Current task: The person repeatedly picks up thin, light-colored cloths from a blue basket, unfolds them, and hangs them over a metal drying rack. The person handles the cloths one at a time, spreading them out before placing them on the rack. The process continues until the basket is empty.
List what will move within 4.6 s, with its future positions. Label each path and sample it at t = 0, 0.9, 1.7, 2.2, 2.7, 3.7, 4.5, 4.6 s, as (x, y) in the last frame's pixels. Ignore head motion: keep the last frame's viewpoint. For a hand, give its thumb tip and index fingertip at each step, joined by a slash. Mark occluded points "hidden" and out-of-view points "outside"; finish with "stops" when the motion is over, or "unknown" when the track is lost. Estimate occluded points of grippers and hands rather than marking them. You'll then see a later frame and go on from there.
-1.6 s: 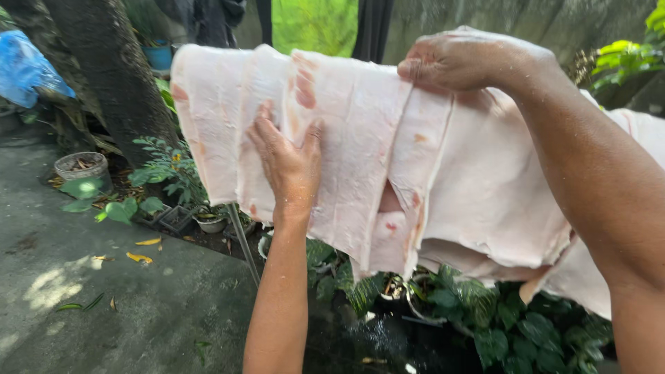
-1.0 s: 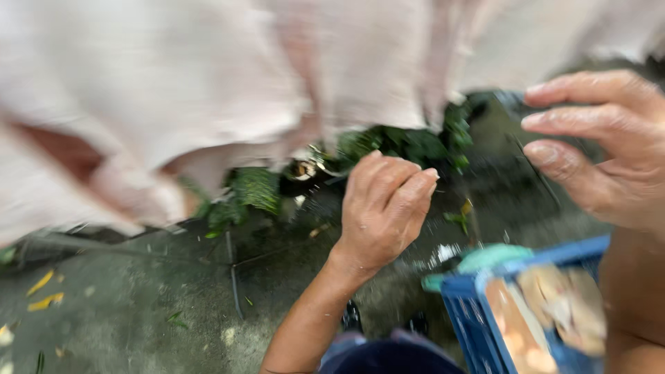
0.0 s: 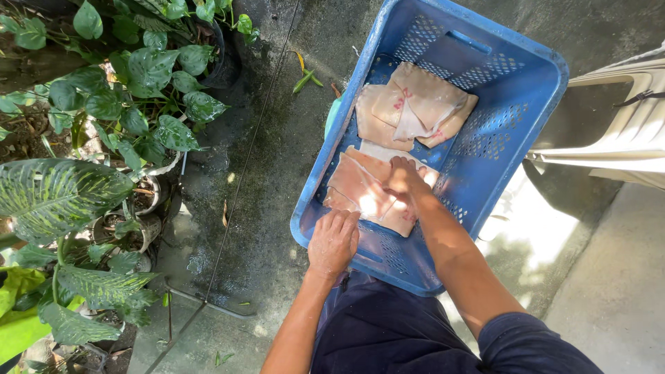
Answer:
large pink and tan skin sheet: (374, 192) (519, 221) outside hidden hidden hidden hidden hidden
small pink skin strip: hidden hidden hidden hidden hidden (253, 268) (374, 95) (374, 93)
left hand: (356, 228)/(357, 213) (437, 249)/(399, 198) outside/(187, 370) outside unknown
right hand: (386, 189)/(391, 169) (435, 241)/(438, 214) (336, 371)/(307, 330) unknown

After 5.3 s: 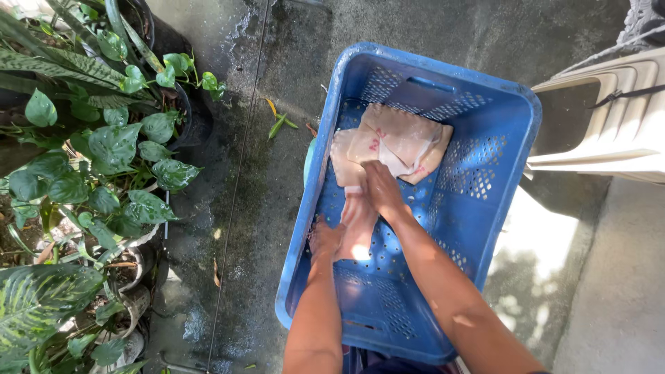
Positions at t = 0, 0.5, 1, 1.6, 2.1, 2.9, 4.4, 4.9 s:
small pink skin strip: (356, 223) (369, 222) (376, 192) (373, 195) hidden hidden hidden hidden
small pale squarish skin piece: (347, 158) (366, 142) (361, 234) (373, 239) hidden hidden hidden hidden
tapered pale skin piece: (390, 143) (390, 143) (390, 143) (398, 142) (381, 210) (384, 229) hidden hidden
tan skin piece with red stamped numbers: (421, 137) (421, 137) (421, 137) (421, 137) (421, 137) (459, 137) outside outside
left hand: (345, 224)/(321, 216) (370, 224)/(364, 215) (353, 205)/(362, 205) (369, 224)/(361, 222) (357, 215)/(370, 222) (373, 227)/(364, 227) outside outside
right hand: (361, 180)/(359, 168) (384, 150)/(379, 142) (379, 246)/(377, 240) (420, 112)/(419, 109) (401, 250)/(397, 244) (464, 164)/(464, 150) outside outside

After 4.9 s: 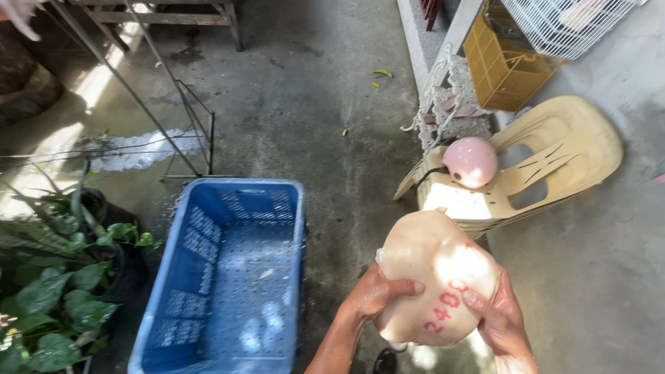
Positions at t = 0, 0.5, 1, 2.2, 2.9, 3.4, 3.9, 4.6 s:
tan skin piece with red stamped numbers: (434, 278) (425, 165) (362, 58) outside outside outside outside hidden
left hand: (420, 289)/(419, 258) (412, 180)/(415, 171) (353, 69)/(358, 64) outside outside outside outside outside
right hand: (470, 296)/(475, 263) (447, 194)/(447, 177) (386, 89)/(393, 76) outside outside outside (207, 1)/(214, 4) outside

